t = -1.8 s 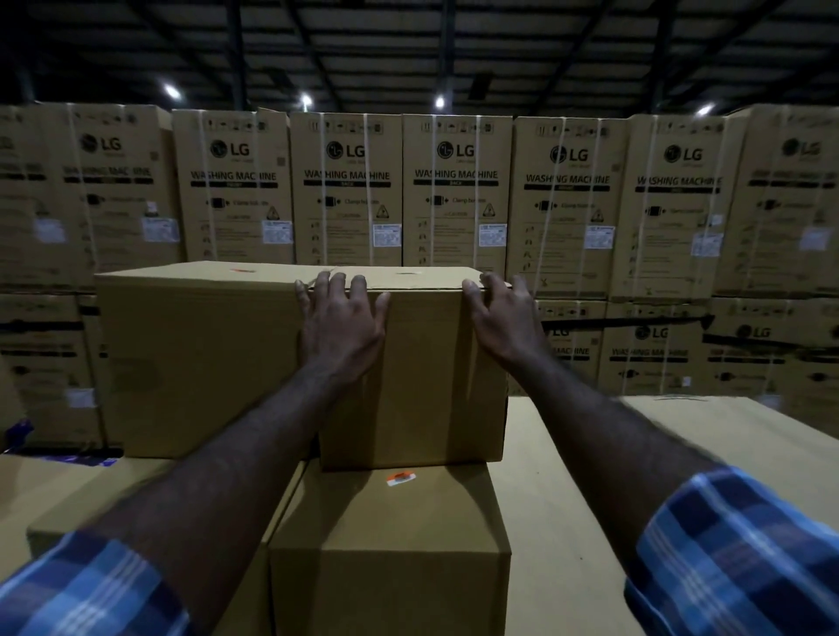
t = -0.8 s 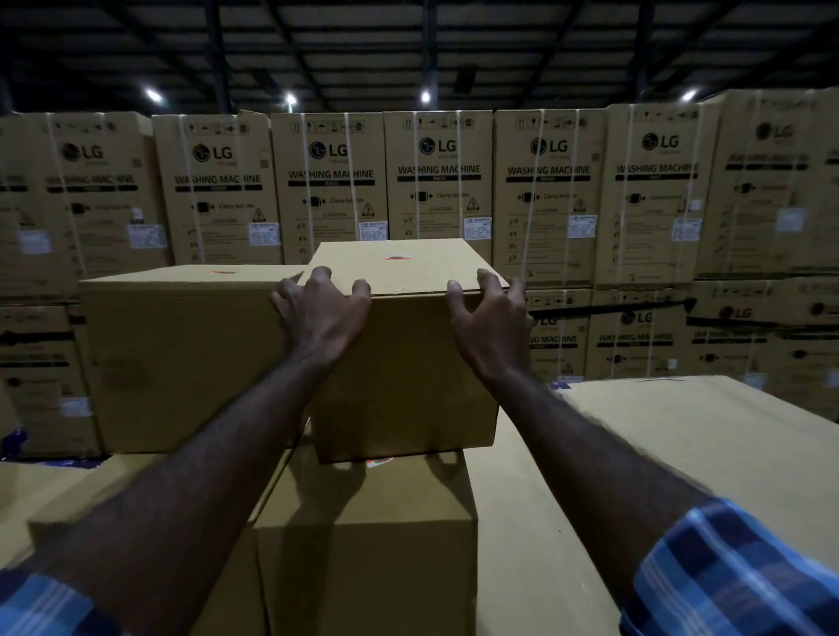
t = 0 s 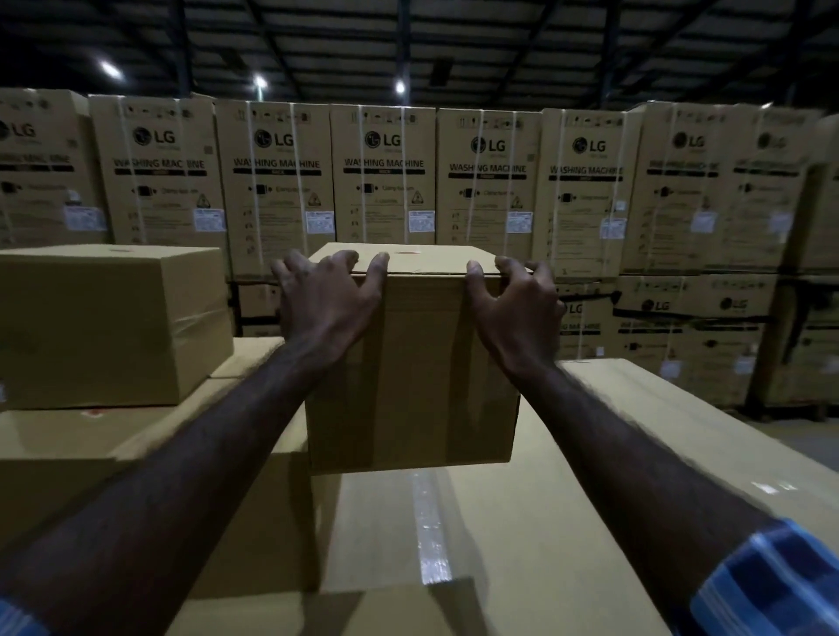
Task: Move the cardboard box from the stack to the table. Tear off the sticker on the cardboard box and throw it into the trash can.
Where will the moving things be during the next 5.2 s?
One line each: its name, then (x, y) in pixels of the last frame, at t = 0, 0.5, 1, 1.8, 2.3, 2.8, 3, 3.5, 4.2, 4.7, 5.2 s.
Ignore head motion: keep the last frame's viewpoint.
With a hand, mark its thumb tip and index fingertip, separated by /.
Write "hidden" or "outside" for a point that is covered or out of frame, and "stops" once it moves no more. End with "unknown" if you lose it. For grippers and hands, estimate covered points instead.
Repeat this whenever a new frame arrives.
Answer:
cardboard box with stapled top edge: (412, 357) (519, 493) (526, 548) (517, 544) stops
orange and white barcode sticker: (406, 253) (512, 381) (515, 445) (506, 452) (506, 452) (506, 452) (503, 452) (504, 452) (520, 488) (527, 472) (533, 456)
left hand: (381, 255)/(349, 252) (501, 405)/(458, 389) (510, 501)/(472, 476) (537, 527)/(486, 479) (508, 483)/(483, 458) (509, 476)/(479, 439) (509, 475)/(479, 438) (490, 468)/(470, 440) (480, 475)/(470, 443) stops
right hand: (475, 261)/(499, 257) (597, 408)/(611, 393) (604, 503)/(613, 484) (589, 523)/(589, 496) (536, 474)/(541, 457) (517, 453)/(515, 445) (517, 448)/(510, 437) (511, 432)/(510, 437) (526, 456)/(525, 466) (531, 444)/(530, 455) (532, 434)/(539, 443)

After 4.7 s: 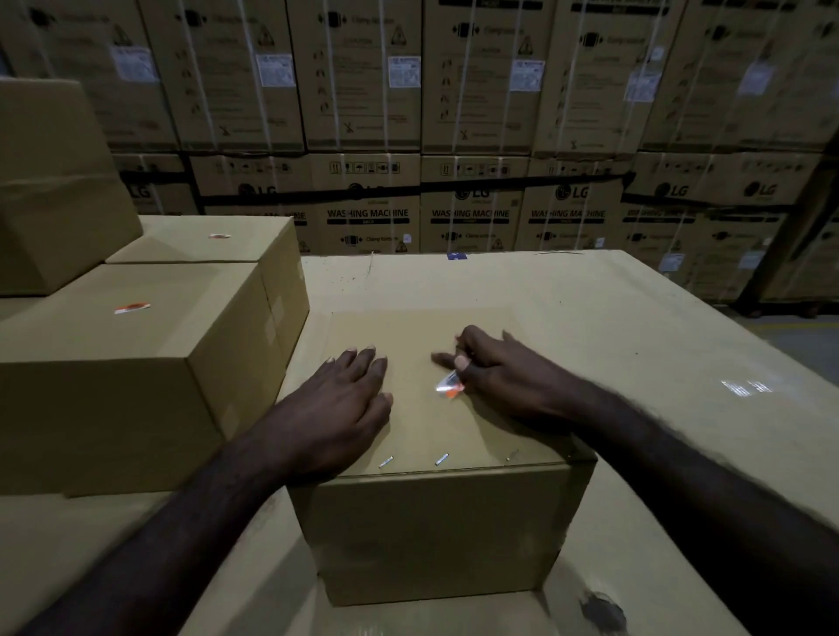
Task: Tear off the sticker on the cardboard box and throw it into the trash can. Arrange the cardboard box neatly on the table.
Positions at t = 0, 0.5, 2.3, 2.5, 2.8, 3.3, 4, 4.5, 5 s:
orange and white barcode sticker: (450, 386) (461, 366) outside outside outside outside hidden hidden hidden
right hand: (455, 354)/(456, 366) (462, 340)/(468, 352) outside outside outside outside outside (655, 394)/(636, 360) (512, 421)/(523, 383)

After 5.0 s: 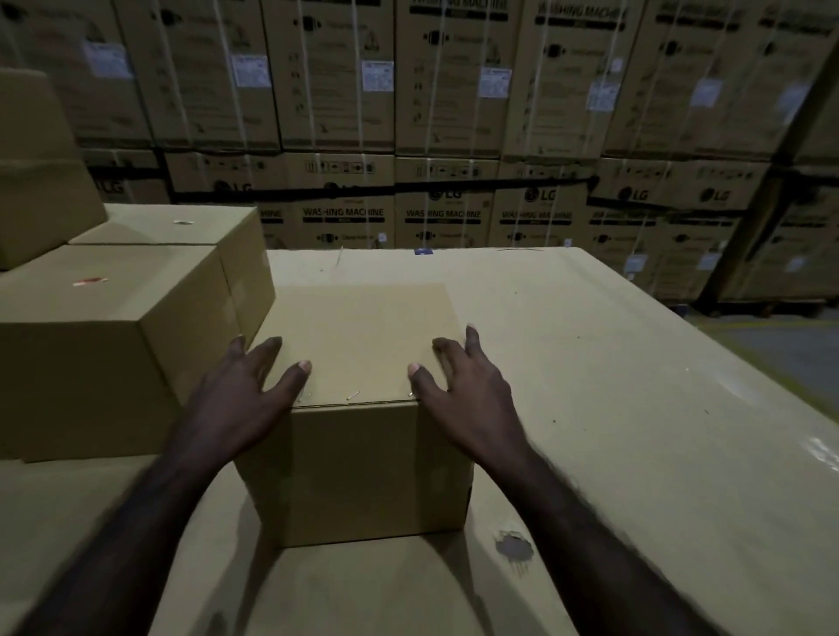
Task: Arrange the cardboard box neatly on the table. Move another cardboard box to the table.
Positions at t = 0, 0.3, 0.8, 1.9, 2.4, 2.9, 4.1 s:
cardboard box with stapled top edge: (359, 409) (371, 405) (553, 361) (663, 320) (667, 317) stops
left hand: (305, 365)/(279, 336) (327, 350)/(299, 327) (548, 309)/(510, 282) (695, 285)/(659, 269) (698, 277)/(651, 258) (575, 257)/(539, 235) outside
right hand: (414, 364)/(432, 338) (427, 353)/(446, 336) (638, 303)/(646, 297) (738, 274)/(736, 265) (743, 266)/(744, 263) (603, 246)/(601, 246) outside

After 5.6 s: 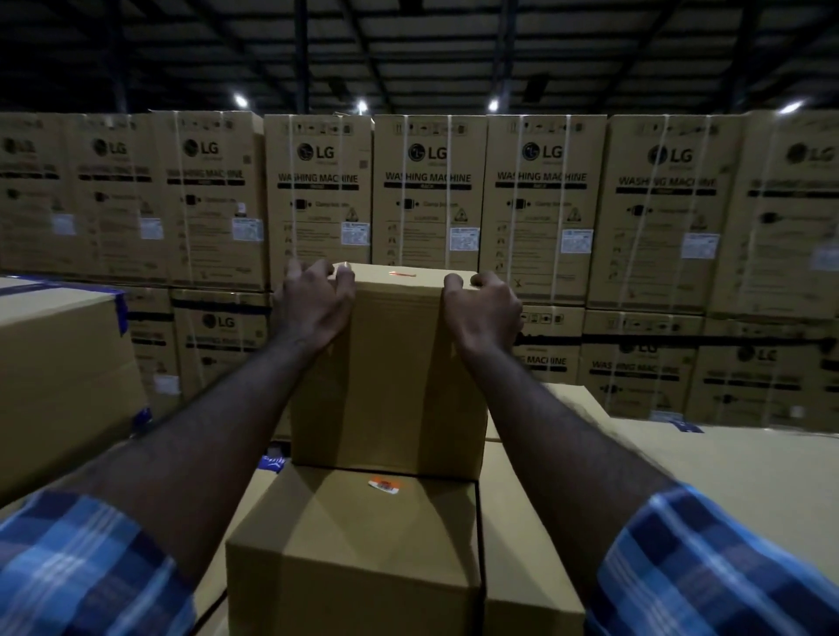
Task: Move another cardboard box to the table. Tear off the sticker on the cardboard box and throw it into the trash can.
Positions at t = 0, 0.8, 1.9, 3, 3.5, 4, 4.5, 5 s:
plain cardboard box: (389, 371) (535, 313) outside outside outside stops
orange and white barcode sticker: (402, 274) (600, 200) outside outside outside outside outside outside
left hand: (346, 262)/(328, 265) (545, 198)/(503, 196) outside outside outside outside outside outside
right hand: (456, 271)/(473, 273) (702, 205)/(713, 205) outside outside outside outside outside outside

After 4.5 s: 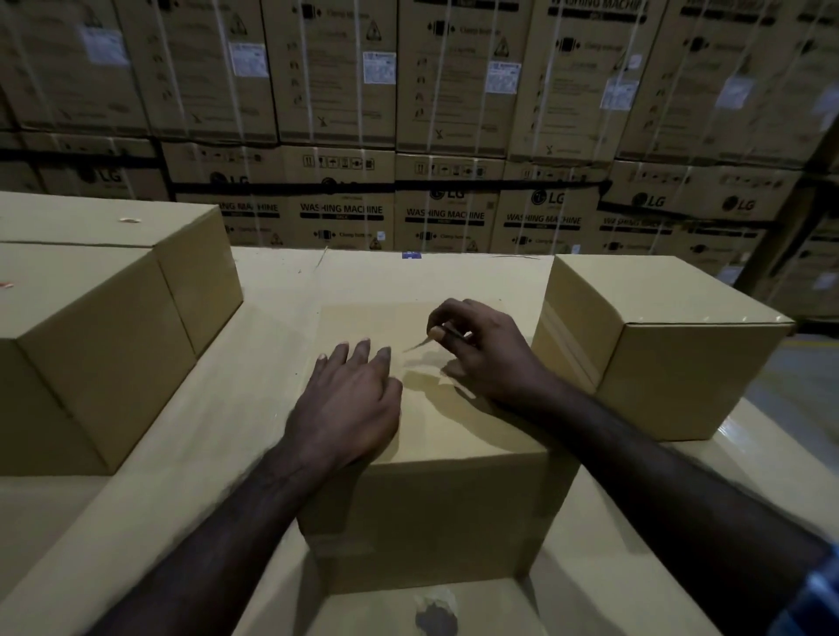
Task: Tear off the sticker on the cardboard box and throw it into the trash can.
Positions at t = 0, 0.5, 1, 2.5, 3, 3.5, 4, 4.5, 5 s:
orange and white barcode sticker: (418, 345) (404, 391) (406, 393) outside outside outside outside hidden hidden
right hand: (435, 335)/(428, 328) (417, 377)/(416, 379) (417, 375)/(415, 381) outside outside outside outside outside outside

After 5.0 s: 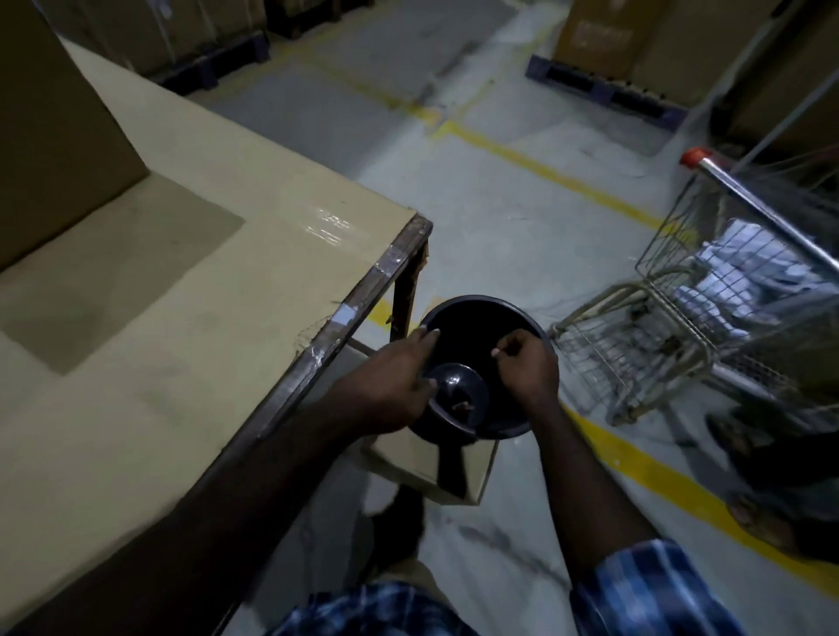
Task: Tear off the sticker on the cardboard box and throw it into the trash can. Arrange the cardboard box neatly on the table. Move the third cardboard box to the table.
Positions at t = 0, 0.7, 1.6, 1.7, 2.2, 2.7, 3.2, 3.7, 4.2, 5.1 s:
left hand: (438, 378)/(441, 323) (422, 307)/(430, 241) unknown
right hand: (498, 352)/(499, 353) (437, 247)/(434, 253) unknown

